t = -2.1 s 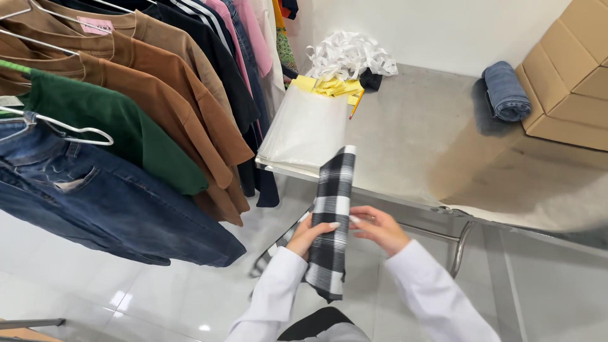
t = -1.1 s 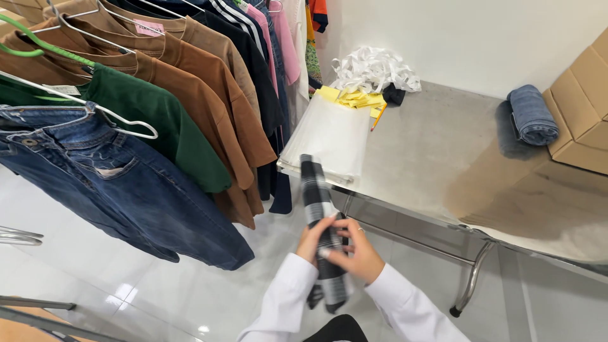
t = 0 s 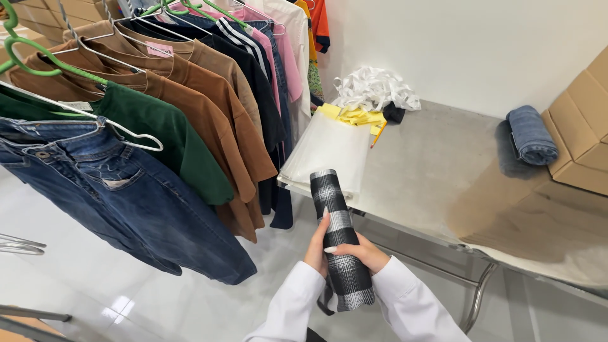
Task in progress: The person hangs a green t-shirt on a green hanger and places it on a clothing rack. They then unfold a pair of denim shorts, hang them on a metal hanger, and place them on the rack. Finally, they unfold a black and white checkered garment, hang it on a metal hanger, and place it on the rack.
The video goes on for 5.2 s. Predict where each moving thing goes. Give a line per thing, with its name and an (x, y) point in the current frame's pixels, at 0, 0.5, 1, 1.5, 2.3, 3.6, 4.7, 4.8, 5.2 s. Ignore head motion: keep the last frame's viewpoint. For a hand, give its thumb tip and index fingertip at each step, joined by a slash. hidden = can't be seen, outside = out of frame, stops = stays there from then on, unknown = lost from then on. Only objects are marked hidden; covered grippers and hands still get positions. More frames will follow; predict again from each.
black and white checkered pants: (339, 237) (330, 233) (325, 243) (334, 249) (343, 262) (276, 246) outside outside outside
left hand: (330, 210)/(343, 216) (317, 205)/(323, 208) (331, 220)/(328, 220) (310, 216)/(324, 211) (342, 261)/(336, 203) (216, 203)/(222, 191) outside (9, 262)/(10, 262) (10, 260)/(14, 259)
right hand: (327, 250)/(327, 234) (336, 250)/(343, 215) (336, 277)/(327, 240) (331, 241)/(332, 232) (384, 218)/(379, 225) (353, 191)/(349, 181) (73, 250)/(85, 221) (58, 238)/(65, 223) (33, 221)/(45, 248)

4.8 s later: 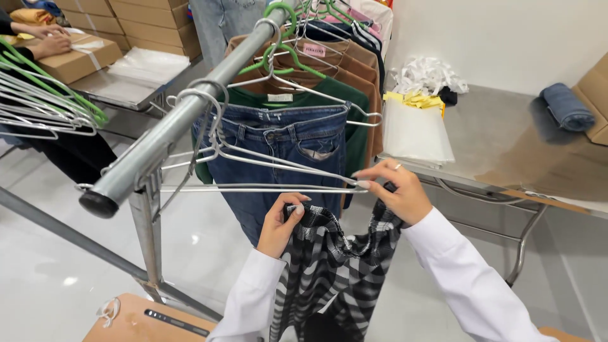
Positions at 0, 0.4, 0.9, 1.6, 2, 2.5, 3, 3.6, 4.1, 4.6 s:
black and white checkered pants: (334, 273) (328, 253) (326, 244) (351, 255) (434, 279) (537, 267) (540, 237) (521, 185) (519, 168) (518, 170)
metal wire hanger: (261, 175) (253, 174) (246, 174) (329, 169) (464, 173) (531, 160) (557, 160) outside outside (603, 104)
left hand: (303, 207)/(301, 207) (310, 203)/(308, 204) (312, 203)/(311, 203) (329, 206)/(331, 209) (441, 207)/(437, 208) (528, 187)/(510, 197) (532, 184)/(523, 193) (504, 153)/(505, 152) (487, 148)/(487, 141) (482, 154)/(484, 145)
right hand: (361, 181)/(357, 172) (339, 171)/(335, 193) (331, 182)/(335, 191) (398, 207)/(398, 207) (496, 248)/(503, 264) (576, 232)/(590, 249) (587, 187)/(564, 184) outside outside/(604, 142) (605, 123)/(592, 136)

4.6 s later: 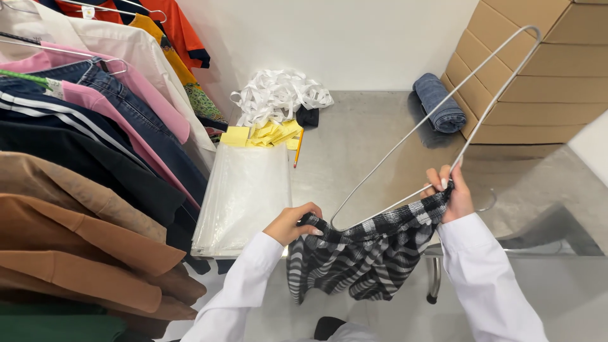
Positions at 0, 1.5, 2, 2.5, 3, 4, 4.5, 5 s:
black and white checkered pants: (366, 252) (325, 278) (303, 273) (354, 254) (368, 264) outside outside outside
metal wire hanger: (442, 147) (408, 135) (356, 184) (382, 208) (388, 219) outside outside outside
left hand: (320, 232)/(322, 215) (300, 227)/(322, 217) (299, 207)/(309, 208) (263, 199)/(270, 197) (295, 229)/(297, 225) outside outside outside
right hand: (458, 161)/(446, 183) (425, 147)/(418, 171) (377, 185)/(375, 207) (389, 201)/(413, 214) (383, 205)/(392, 218) (407, 332)/(401, 335) outside outside

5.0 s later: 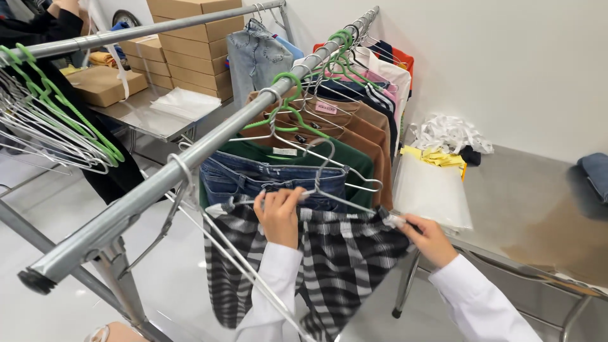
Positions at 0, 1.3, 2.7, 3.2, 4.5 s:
black and white checkered pants: (313, 261) (423, 292) stops
blue denim jeans with pocket patch: (596, 174) (596, 174) (596, 174) (596, 174) (560, 260)
metal wire hanger: (312, 198) (285, 155) hidden hidden hidden
left hand: (294, 194)/(304, 191) (408, 213)/(410, 207) (557, 185)/(553, 184) (578, 185)/(573, 187) (549, 248)/(510, 232)
right hand: (399, 222)/(391, 222) (481, 212)/(471, 210) outside (587, 211)/outside (596, 301)/(585, 301)

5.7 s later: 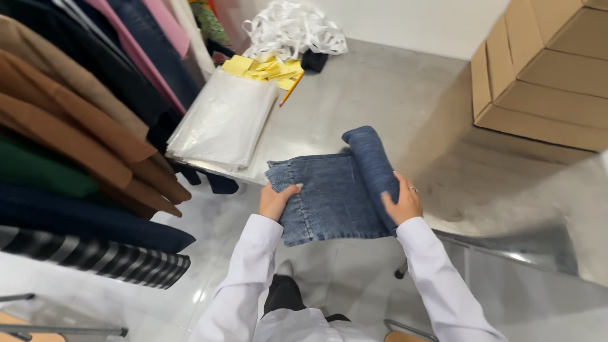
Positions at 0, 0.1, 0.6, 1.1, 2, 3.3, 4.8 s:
blue denim jeans with pocket patch: (337, 190) (339, 195) (326, 209) (322, 223) (268, 261) (232, 304) (224, 307)
left hand: (306, 186)/(294, 181) (309, 191)/(295, 185) (268, 213)/(252, 203) (297, 221)/(299, 225) (230, 264)/(232, 252) (179, 261)/(218, 256) (213, 305)/(217, 266)
right hand: (384, 195)/(394, 171) (360, 206)/(374, 171) (366, 199)/(383, 186) (321, 236)/(316, 236) (261, 268)/(281, 240) (207, 277)/(204, 257) (235, 298)/(254, 281)

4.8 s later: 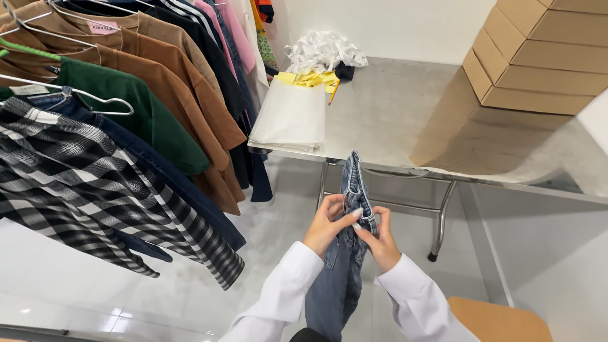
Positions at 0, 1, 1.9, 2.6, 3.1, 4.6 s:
blue denim jeans with pocket patch: (344, 242) (355, 224) (355, 235) (379, 226) (368, 251) (154, 312)
left hand: (362, 216)/(347, 196) (265, 191)/(268, 190) (272, 177)/(273, 167) (293, 177)/(300, 167) (283, 202)/(288, 208) outside/(20, 227)
right hand: (359, 227)/(370, 212) (454, 186)/(454, 185) (462, 203)/(456, 194) (484, 182)/(485, 175) (464, 173)/(452, 181) (293, 190)/(287, 198)

